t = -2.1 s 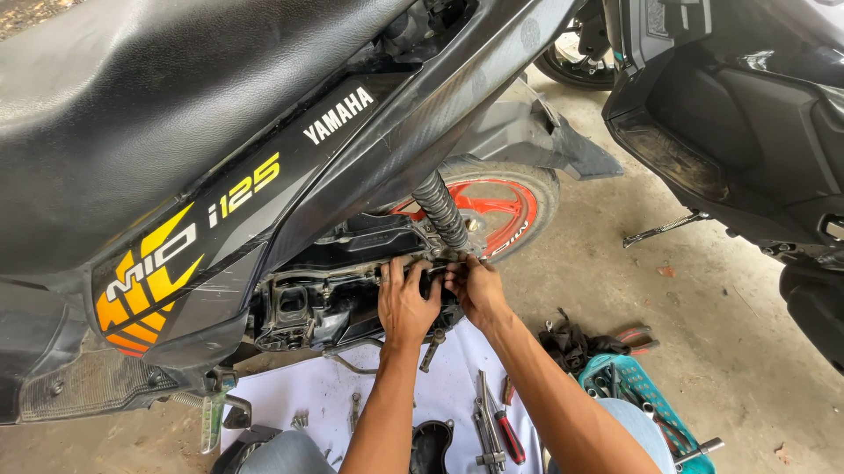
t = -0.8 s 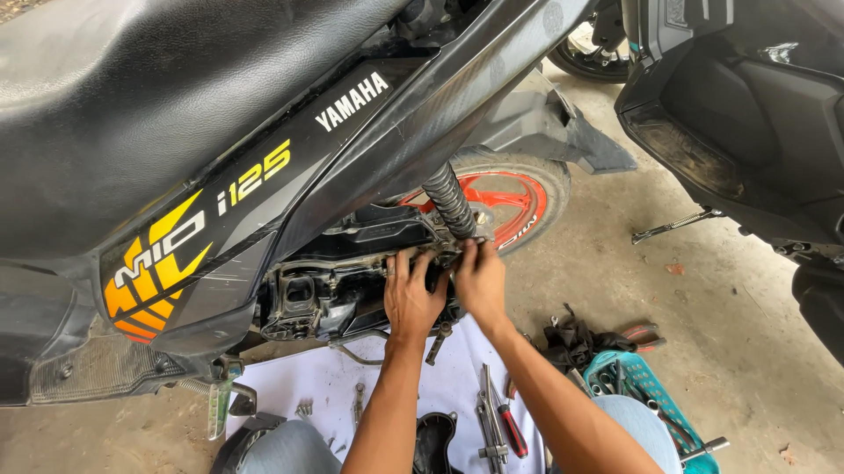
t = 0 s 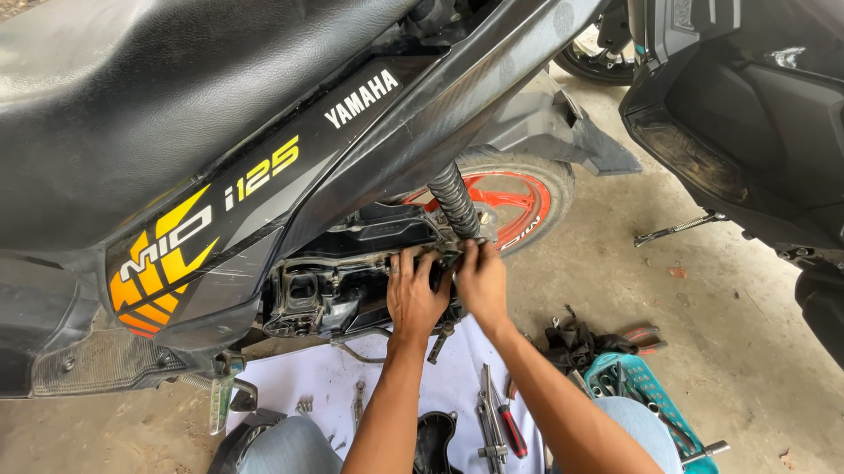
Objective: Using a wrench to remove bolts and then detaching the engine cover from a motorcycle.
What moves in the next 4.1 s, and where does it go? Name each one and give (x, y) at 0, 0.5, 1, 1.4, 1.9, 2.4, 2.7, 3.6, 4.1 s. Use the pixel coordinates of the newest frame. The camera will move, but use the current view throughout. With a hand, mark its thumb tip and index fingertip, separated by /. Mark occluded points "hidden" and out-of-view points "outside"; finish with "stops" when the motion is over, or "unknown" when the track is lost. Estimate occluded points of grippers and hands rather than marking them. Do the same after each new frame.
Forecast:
left hand: (451, 269)/(438, 259) (440, 265)/(429, 265) (448, 268)/(436, 261) (441, 266)/(429, 262) (446, 270)/(436, 262) (448, 269)/(439, 260) (443, 269)/(430, 264) (438, 249)/(429, 254) (439, 252)/(419, 257)
right hand: (470, 243)/(460, 253) (424, 270)/(432, 272) (483, 248)/(471, 251) (429, 267)/(433, 266) (481, 244)/(471, 249) (481, 245)/(470, 250) (443, 249)/(447, 257) (491, 227)/(482, 237) (475, 233)/(467, 247)

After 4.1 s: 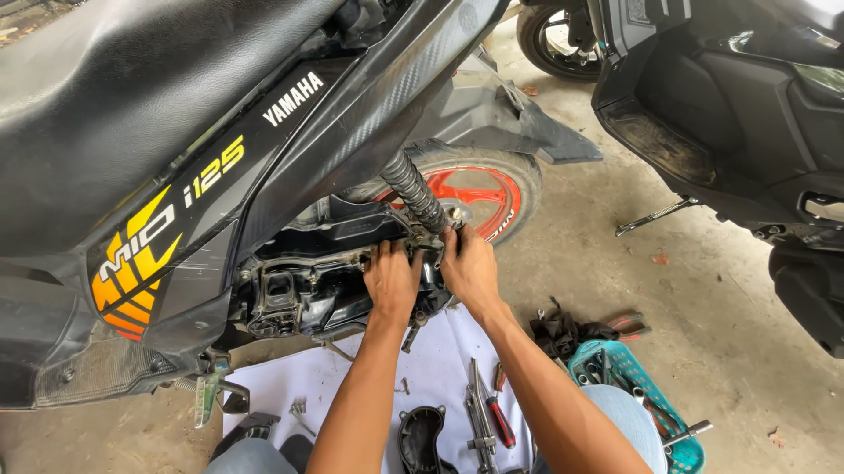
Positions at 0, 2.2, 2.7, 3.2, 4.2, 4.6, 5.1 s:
small silver combination wrench: hidden (320, 299) (275, 307) (301, 276) (338, 268) (347, 241) (322, 239)
left hand: (421, 252)/(403, 258) (321, 316)/(338, 327) (277, 325)/(301, 343) (303, 289)/(323, 288) (338, 274)/(351, 271) (348, 248)/(360, 244) (325, 248)/(335, 240)
right hand: (449, 230)/(444, 245) (656, 352)/(670, 364) unknown

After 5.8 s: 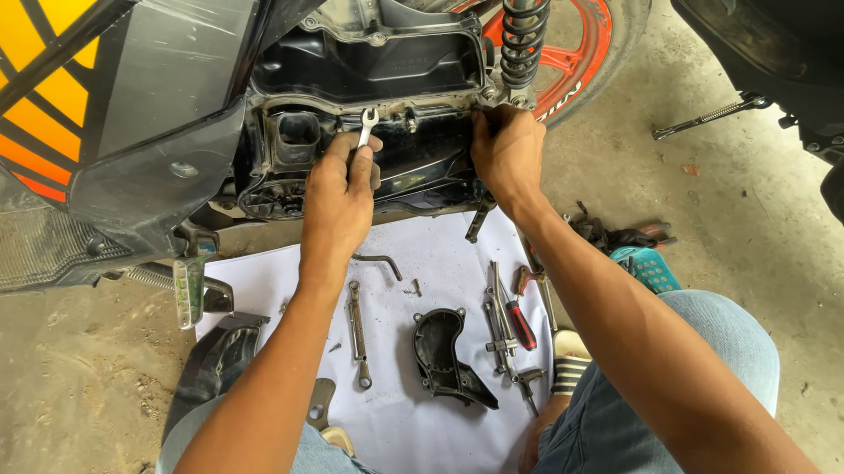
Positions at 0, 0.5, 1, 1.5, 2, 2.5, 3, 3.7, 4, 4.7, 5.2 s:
small silver combination wrench: (363, 141) (364, 143) (366, 142) (367, 146) (348, 204) (296, 246) (317, 247) (304, 243) (315, 238) (318, 235) (313, 255)
long steel cover bolt: hidden hidden hidden (470, 240) (447, 233) (390, 289) (409, 275) (407, 276) hidden hidden hidden
left hand: (362, 154)/(382, 151) (363, 154)/(382, 152) (365, 154)/(384, 153) (366, 161)/(385, 160) (358, 207)/(365, 207) (300, 251)/(315, 256) (316, 254)/(331, 254) (303, 248)/(319, 245) (317, 241)/(332, 239) (320, 238)/(332, 236) (312, 242)/(325, 236)
right hand: (473, 115)/(482, 124) (473, 119)/(480, 122) (474, 139)/(487, 139) (507, 235)/(503, 236) (458, 225)/(459, 218) (398, 283)/(396, 280) (414, 264)/(413, 263) (404, 266)/(402, 267) (424, 272)/(421, 272) stops

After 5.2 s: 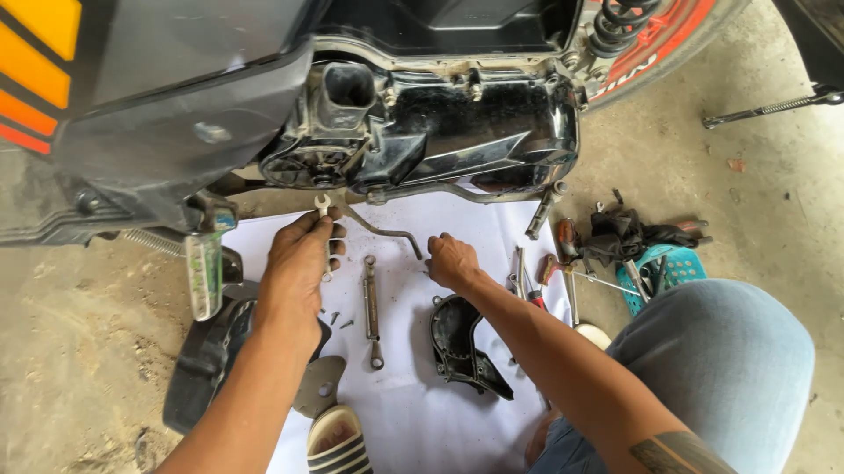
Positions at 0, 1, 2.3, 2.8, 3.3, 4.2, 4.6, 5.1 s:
small silver combination wrench: (326, 234) (393, 211) (449, 175) (619, 120) (574, 172) (587, 173) (578, 173) (564, 184)
left hand: (327, 220)/(341, 215) (405, 205)/(408, 187) (426, 188)/(432, 172) (459, 181)/(462, 157) (526, 179)/(530, 156) (539, 169)/(538, 159) (533, 177)/(536, 164) (529, 177)/(536, 163)
right hand: (431, 264)/(434, 256) (468, 198)/(464, 190) (443, 193)/(454, 188) (619, 106)/(653, 77) (564, 121)/(559, 140) (574, 115)/(577, 133) (569, 125)/(571, 137) (561, 132)/(559, 145)

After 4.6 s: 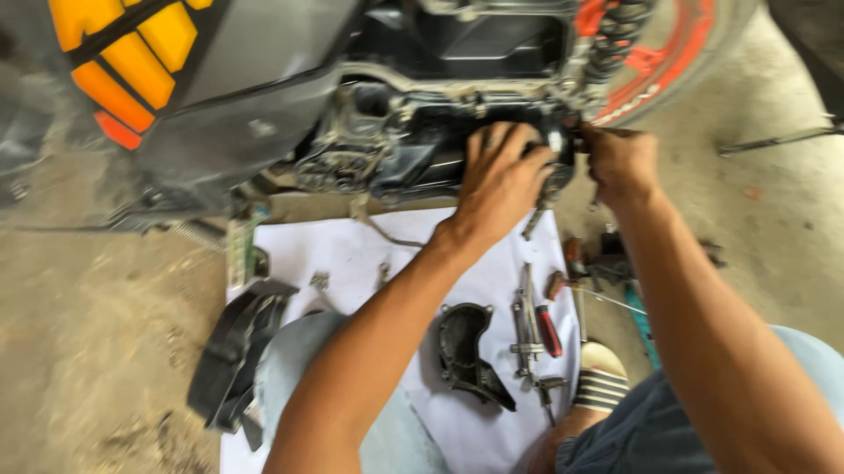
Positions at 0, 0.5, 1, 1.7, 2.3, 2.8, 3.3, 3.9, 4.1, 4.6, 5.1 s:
small silver combination wrench: (595, 171) (582, 181) (581, 180) (574, 181) (578, 180) (577, 180) stops
right hand: (587, 126)/(589, 138) (580, 133)/(578, 145) (577, 130)/(574, 144) (584, 130)/(577, 147) (582, 129)/(578, 145) (580, 128)/(579, 145) (580, 128)/(579, 145) (581, 126)/(574, 146) stops

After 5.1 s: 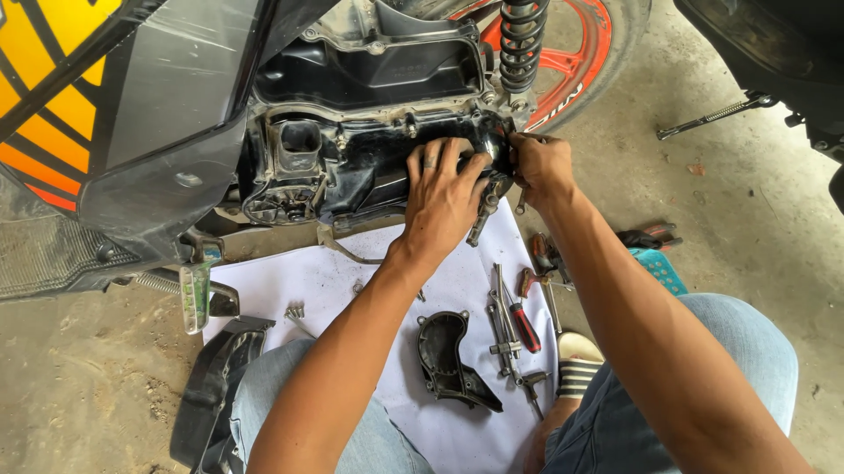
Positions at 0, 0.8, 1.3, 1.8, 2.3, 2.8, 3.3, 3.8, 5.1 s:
left hand: (482, 180)/(486, 162) (482, 181)/(485, 162) (481, 181)/(486, 162) (483, 180)/(486, 163) (485, 181)/(488, 164) (488, 180)/(490, 163) (489, 180)/(492, 164) (492, 182)/(495, 165) (501, 186)/(503, 171)

